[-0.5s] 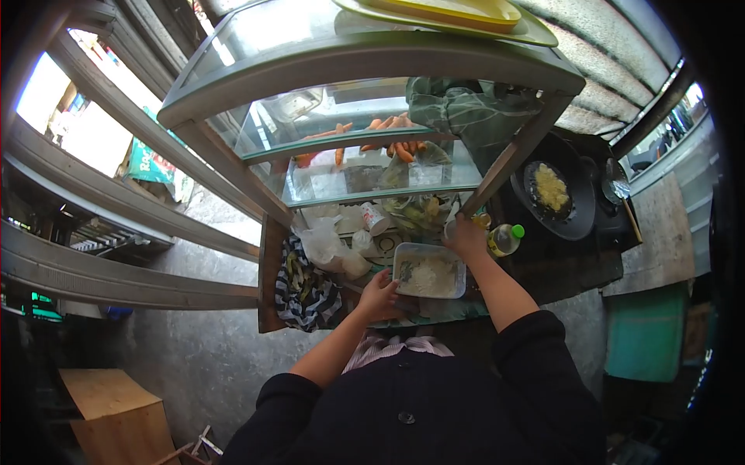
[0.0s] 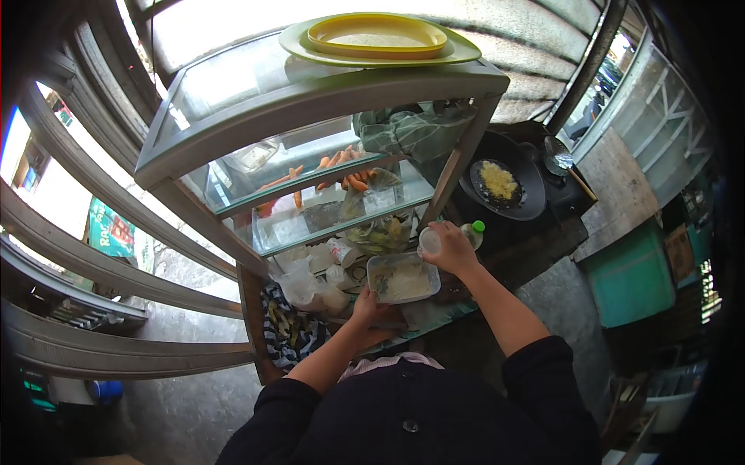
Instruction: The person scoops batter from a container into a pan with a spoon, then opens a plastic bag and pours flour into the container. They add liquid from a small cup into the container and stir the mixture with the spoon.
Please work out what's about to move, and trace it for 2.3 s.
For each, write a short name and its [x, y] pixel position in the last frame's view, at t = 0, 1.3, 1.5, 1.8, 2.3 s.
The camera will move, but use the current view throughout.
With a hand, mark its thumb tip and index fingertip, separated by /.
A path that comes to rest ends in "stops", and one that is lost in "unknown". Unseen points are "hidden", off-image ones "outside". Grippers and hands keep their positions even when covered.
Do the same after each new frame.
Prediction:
small clear plastic cup: [431, 242] [447, 274] [445, 274] [441, 272] [439, 271]
left hand: [376, 290]/[377, 281] [380, 298]/[372, 278] [378, 299]/[369, 281] [380, 306]/[366, 284] [377, 311]/[359, 292]
right hand: [426, 253]/[432, 224] [447, 290]/[448, 264] [446, 288]/[447, 265] [443, 288]/[443, 264] [440, 287]/[438, 257]

